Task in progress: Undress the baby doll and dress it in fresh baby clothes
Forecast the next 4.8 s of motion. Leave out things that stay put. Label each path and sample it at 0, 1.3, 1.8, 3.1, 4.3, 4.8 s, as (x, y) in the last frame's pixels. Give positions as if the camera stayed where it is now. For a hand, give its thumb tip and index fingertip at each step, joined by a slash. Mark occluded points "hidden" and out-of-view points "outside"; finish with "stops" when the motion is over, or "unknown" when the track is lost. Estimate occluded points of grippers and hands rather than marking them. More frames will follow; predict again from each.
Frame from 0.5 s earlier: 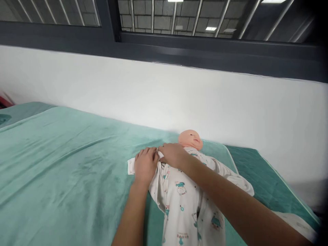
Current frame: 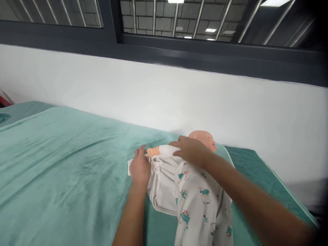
baby doll with white cloth body: (197, 171) (185, 161) (181, 160) (178, 161) (189, 169) (189, 169)
white baby shirt with teal print: (163, 186) (216, 187) (215, 186) (216, 189) (227, 205) (227, 205)
white baby pants with teal print: (202, 208) (202, 208) (202, 208) (202, 208) (203, 223) (199, 233)
left hand: (144, 157)/(146, 147) (216, 169)/(215, 169) (213, 168)/(214, 163) (212, 160)/(217, 158) (182, 189)/(186, 181) (193, 189)/(183, 184)
right hand: (174, 152)/(170, 148) (225, 170)/(221, 163) (230, 172)/(226, 164) (242, 173)/(240, 168) (226, 184)/(216, 178) (200, 194)/(202, 179)

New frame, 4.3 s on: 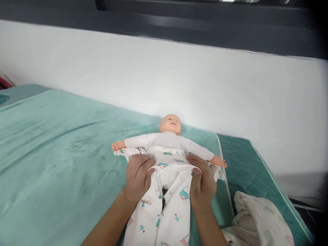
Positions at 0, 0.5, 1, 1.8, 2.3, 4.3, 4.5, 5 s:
baby doll with white cloth body: (169, 149) (169, 149) (169, 149) (169, 149) (169, 149) (158, 158) (114, 144) (97, 138)
white baby pants with teal print: (165, 198) (157, 210) (153, 236) outside outside (84, 242) stops
left hand: (150, 169)/(156, 162) (164, 170)/(158, 165) (158, 174)/(151, 180) (139, 201)/(129, 214) outside/(134, 232) (132, 180)/(140, 158) (81, 152)/(97, 142) (70, 158)/(77, 150)
right hand: (196, 167)/(188, 162) (172, 175)/(178, 162) (186, 180)/(189, 186) (189, 204)/(193, 204) outside (165, 131)/(170, 126) (128, 121)/(139, 117) (145, 128)/(153, 132)

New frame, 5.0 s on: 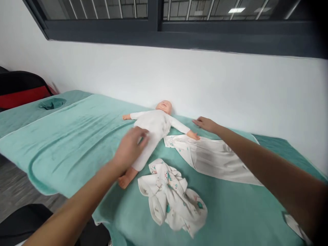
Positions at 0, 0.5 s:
white baby pants with teal print: (172, 197) (236, 217)
left hand: (149, 138)/(149, 134) (212, 215)/(211, 184)
right hand: (191, 121)/(195, 125) (225, 208)/(216, 200)

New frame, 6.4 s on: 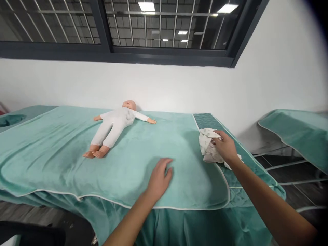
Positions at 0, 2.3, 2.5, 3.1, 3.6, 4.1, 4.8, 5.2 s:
cream baby shirt with small print: (211, 145) (175, 153) (176, 153) (171, 156) (173, 160) (172, 158) (160, 154) (174, 160)
cream baby pants with faint print: hidden (240, 148) (248, 160) (241, 161) stops
left hand: (172, 169)/(175, 161) (162, 152)/(163, 143) (163, 151)/(163, 143) (157, 156)/(158, 155) (161, 150)/(159, 146) (158, 132)/(158, 133) (144, 134)/(139, 131) (145, 140)/(142, 145)
right hand: (214, 136)/(211, 132) (242, 138)/(249, 134) (225, 148)/(230, 149) (190, 142)/(190, 137) (212, 147)/(212, 142) (204, 147)/(204, 136) (213, 132)/(198, 127) (217, 151)/(207, 145)

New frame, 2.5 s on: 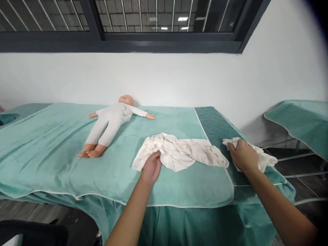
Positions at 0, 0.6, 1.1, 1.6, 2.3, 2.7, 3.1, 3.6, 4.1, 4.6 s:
cream baby shirt with small print: (176, 152) (171, 155) (173, 158) (171, 159) (156, 157) (173, 161) (174, 158) (167, 154) (169, 148) (169, 137)
cream baby pants with faint print: (254, 156) (247, 157) stops
left hand: (161, 149)/(162, 140) (155, 156)/(157, 154) (160, 148)/(158, 143) (155, 130)/(155, 130) (136, 133)/(131, 130) (139, 140)/(137, 145) (142, 125)/(134, 129) (155, 141)/(154, 139) (157, 130)/(149, 123) (160, 124)/(153, 116)
right hand: (229, 143)/(233, 145) (191, 138)/(191, 133) (215, 143)/(215, 137) (206, 144)/(207, 132) (219, 129)/(201, 123) (222, 149)/(210, 142) (210, 125)/(202, 124) (176, 142)/(177, 138) (178, 134)/(183, 125) (175, 127)/(183, 117)

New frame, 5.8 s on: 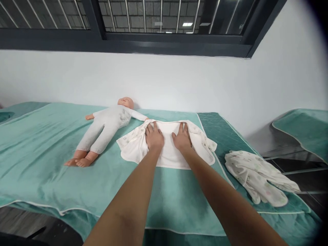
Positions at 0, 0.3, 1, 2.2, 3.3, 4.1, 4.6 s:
cream baby shirt with small print: (168, 144) (168, 145) (168, 144) (172, 148) stops
left hand: (159, 130)/(154, 122) (160, 130)/(154, 125) (159, 130)/(154, 122) (159, 131)/(156, 128) (160, 132)/(157, 129) (160, 132)/(156, 128) (149, 143)/(151, 135)
right hand: (175, 133)/(183, 123) (175, 132)/(182, 125) (179, 132)/(185, 129) (207, 137)/(213, 139) (187, 129)/(188, 127) (180, 138)/(180, 130) (178, 141)/(180, 132)

